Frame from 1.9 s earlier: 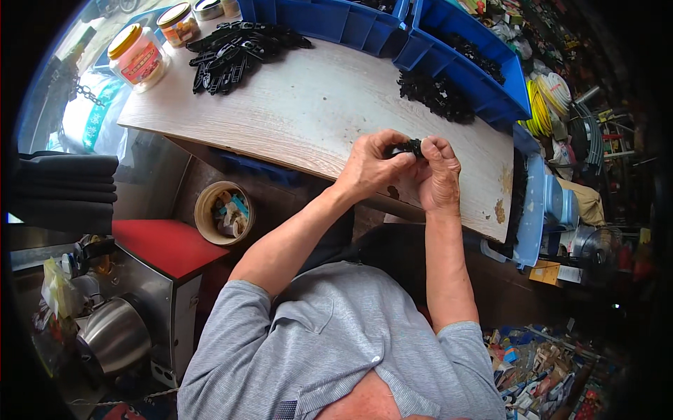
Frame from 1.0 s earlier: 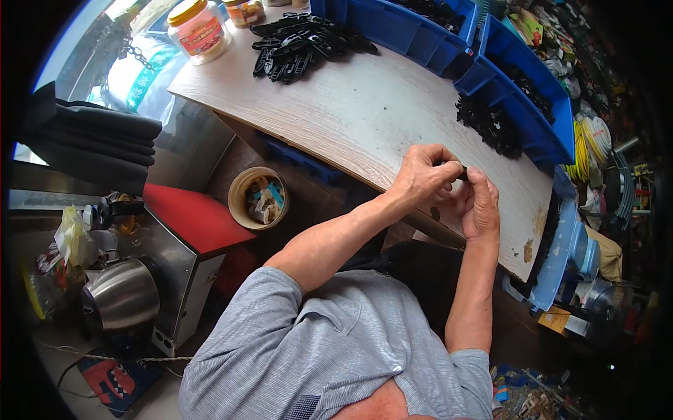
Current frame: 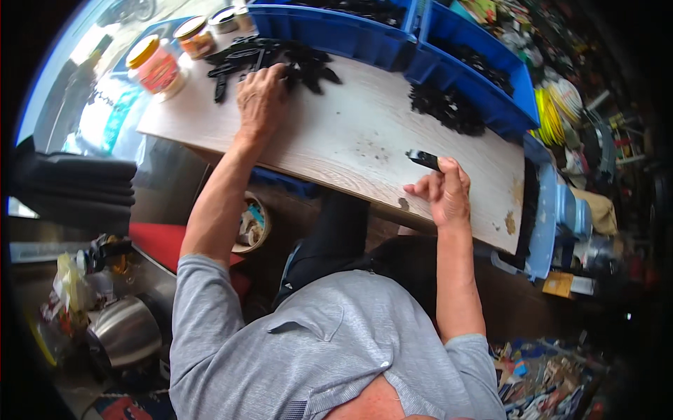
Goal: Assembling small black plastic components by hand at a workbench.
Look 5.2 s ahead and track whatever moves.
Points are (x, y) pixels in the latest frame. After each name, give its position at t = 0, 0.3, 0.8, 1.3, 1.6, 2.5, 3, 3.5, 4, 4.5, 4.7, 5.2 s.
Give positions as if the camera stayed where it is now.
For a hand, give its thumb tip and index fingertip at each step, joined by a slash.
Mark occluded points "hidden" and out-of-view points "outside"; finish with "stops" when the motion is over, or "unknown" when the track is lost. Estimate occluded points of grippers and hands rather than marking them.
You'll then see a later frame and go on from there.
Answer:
black oblong plastic housing: (425, 160) (490, 163) hidden hidden hidden hidden hidden hidden hidden hidden hidden hidden
black oblong plastic housing: hidden (326, 91) (389, 131) (388, 131) (380, 131) (380, 131) (390, 131) (396, 143) (423, 167) (427, 169) (427, 166) (451, 167)
left hand: (282, 82)/(283, 66) (318, 100)/(324, 87) (384, 136)/(383, 127) (380, 128)/(385, 114) (421, 159)/(416, 152) (427, 155)/(430, 159) (398, 142)/(385, 130) (384, 152)/(386, 139) (428, 175)/(430, 167) (427, 161)/(424, 166) (422, 159)/(420, 163) (389, 114)/(386, 100)
right hand: (444, 158)/(441, 172) (501, 166)/(489, 176) (495, 151)/(495, 156) (481, 139)/(483, 141) (478, 151)/(480, 155) (437, 170)/(439, 164) (444, 168)/(444, 165) (447, 165)/(446, 162) (443, 170)/(445, 164) (441, 167)/(441, 165) (439, 162)/(436, 176) (468, 167)/(462, 183)

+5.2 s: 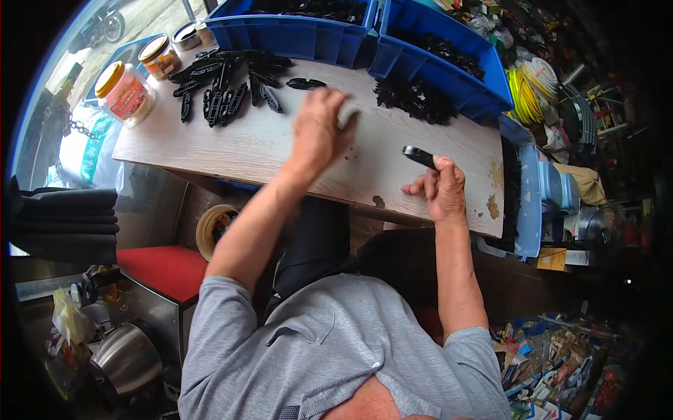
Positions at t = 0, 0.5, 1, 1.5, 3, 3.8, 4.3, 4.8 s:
black oblong plastic housing: (305, 83) (357, 117) (362, 123) (364, 122) (351, 121) (400, 156) (403, 155) (406, 152)
left hand: (353, 112)/(349, 99) (341, 123)/(346, 112) (352, 130)/(356, 117) (355, 127)/(356, 119) (380, 140)/(376, 126) (407, 163)/(407, 153) (409, 149)/(405, 153) (407, 143)/(404, 149)
right hand: (440, 156)/(435, 172) (475, 144)/(472, 150) (440, 115)/(442, 123) (441, 118)/(441, 122) (421, 156)/(419, 155) (421, 153)/(420, 149) (421, 149)/(419, 147) (416, 146)/(411, 149)

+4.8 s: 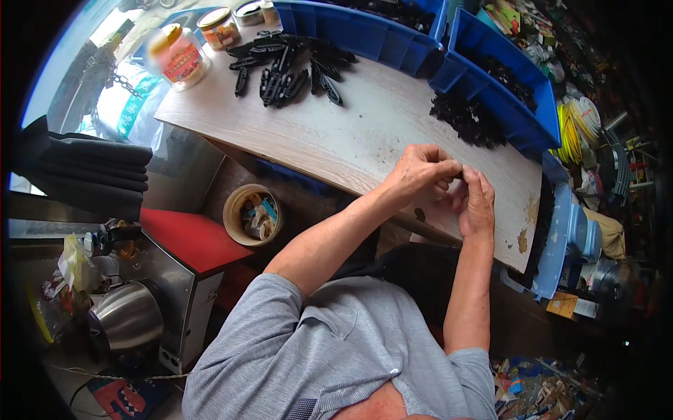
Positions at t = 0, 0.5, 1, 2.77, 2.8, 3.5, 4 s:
black oblong plastic housing: (455, 173) (456, 181) (452, 180) (478, 179) (489, 181) hidden hidden
left hand: (458, 165)/(453, 170) (454, 168)/(452, 176) (451, 170)/(450, 175) (447, 170)/(447, 172) (448, 171)/(448, 172) (429, 133)/(432, 125) (439, 123)/(444, 111)
right hand: (465, 169)/(459, 171) (459, 179)/(462, 173) (463, 176)/(465, 173) (495, 182)/(485, 199) (503, 184)/(492, 202) (514, 198)/(508, 202) (499, 190)/(497, 198)

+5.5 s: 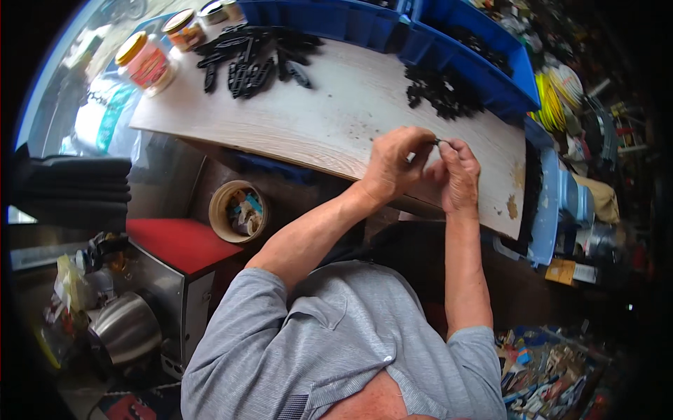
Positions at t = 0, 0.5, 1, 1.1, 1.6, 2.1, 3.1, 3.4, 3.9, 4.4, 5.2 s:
black oblong plastic housing: (299, 76) (305, 79) (344, 94) (345, 90) (368, 109) (430, 153) (438, 159) (506, 152) hidden hidden hidden
black oblong plastic housing: (282, 66) (282, 66) (282, 66) (282, 66) (282, 66) (282, 66) (282, 66) (282, 66) (282, 66) (282, 66) (302, 70)
small black clip with spring: hidden hidden hidden hidden hidden hidden hidden hidden (424, 107) (429, 141) (433, 149)
left hand: (426, 144)/(430, 136) (320, 97)/(326, 83) (345, 95)/(339, 87) (348, 95)/(335, 93) (359, 118)/(360, 102) (435, 162)/(433, 150) (428, 149)/(430, 153) (410, 105)/(410, 98) (411, 112)/(416, 106) (415, 148)/(422, 142) (290, 78)/(288, 73)
right hand: (442, 146)/(441, 141) (450, 147)/(447, 147) (450, 148)/(446, 148) (450, 148)/(447, 148) (452, 148)/(449, 145) (452, 151)/(451, 147) (441, 151)/(444, 169) (515, 158)/(503, 168) (487, 153)/(482, 155) (435, 144)/(433, 140) (444, 146)/(439, 150)

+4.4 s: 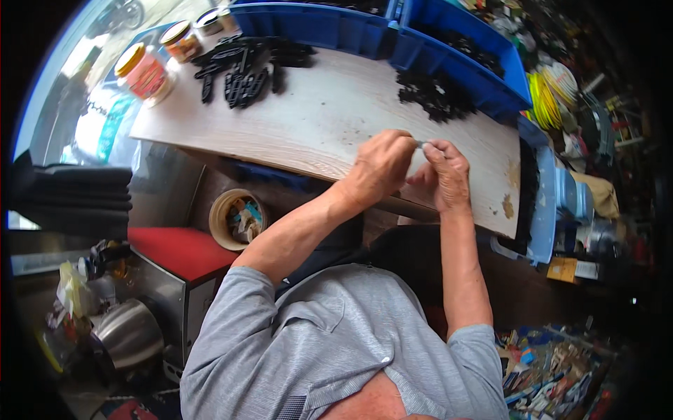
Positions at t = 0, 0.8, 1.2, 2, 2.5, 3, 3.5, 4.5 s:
black oblong plastic housing: (278, 79) (294, 80) (302, 81) (365, 134) (387, 141) (417, 153) (421, 151) (415, 150)
small black clip with spring: (420, 144) (424, 152) (425, 151) (427, 152) (428, 142) (431, 151) hidden hidden
left hand: (406, 151)/(412, 146) (283, 88)/(281, 83) (296, 92)/(291, 88) (358, 133)/(352, 126) (388, 148)/(389, 133) (428, 162)/(424, 152) (419, 145)/(420, 149) (421, 157)/(422, 151)
right hand: (426, 147)/(424, 143) (435, 149)/(430, 152) (436, 150)/(432, 151) (438, 151)/(435, 151) (440, 145)/(436, 142) (438, 152)/(438, 148) (432, 147)/(430, 144) (433, 148)/(434, 143)

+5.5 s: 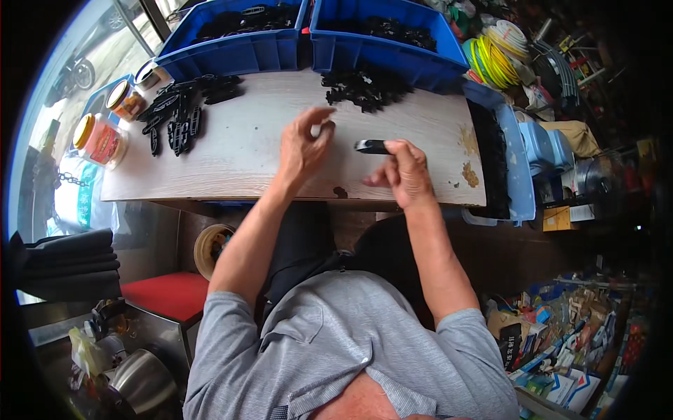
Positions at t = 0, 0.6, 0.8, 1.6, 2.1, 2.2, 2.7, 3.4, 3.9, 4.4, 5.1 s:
black oblong plastic housing: hidden hidden hidden hidden hidden hidden (224, 106) (265, 140) (348, 151) (356, 148) (367, 150)
small black clip with spring: hidden hidden (343, 114) (358, 138) (360, 145) (362, 148) (361, 146) (362, 141) (368, 139) (368, 141) hidden
left hand: (335, 124)/(336, 113) (321, 112)/(323, 107) (333, 119)/(334, 118) (349, 138)/(351, 141) (347, 143)/(346, 143) (303, 129)/(296, 120) (226, 118)/(219, 97) (265, 146)/(259, 127) (350, 160)/(348, 149) (365, 151)/(365, 146) (357, 137)/(359, 139)
right hand: (391, 142)/(394, 155) (455, 133)/(450, 140) (408, 129)/(407, 132) (362, 142)/(362, 133) (366, 144)/(368, 141) (369, 143)/(371, 143) (370, 140)/(373, 141) (371, 139)/(371, 138) (378, 141)/(376, 139) (376, 143)/(376, 139) (376, 142)/(382, 159)

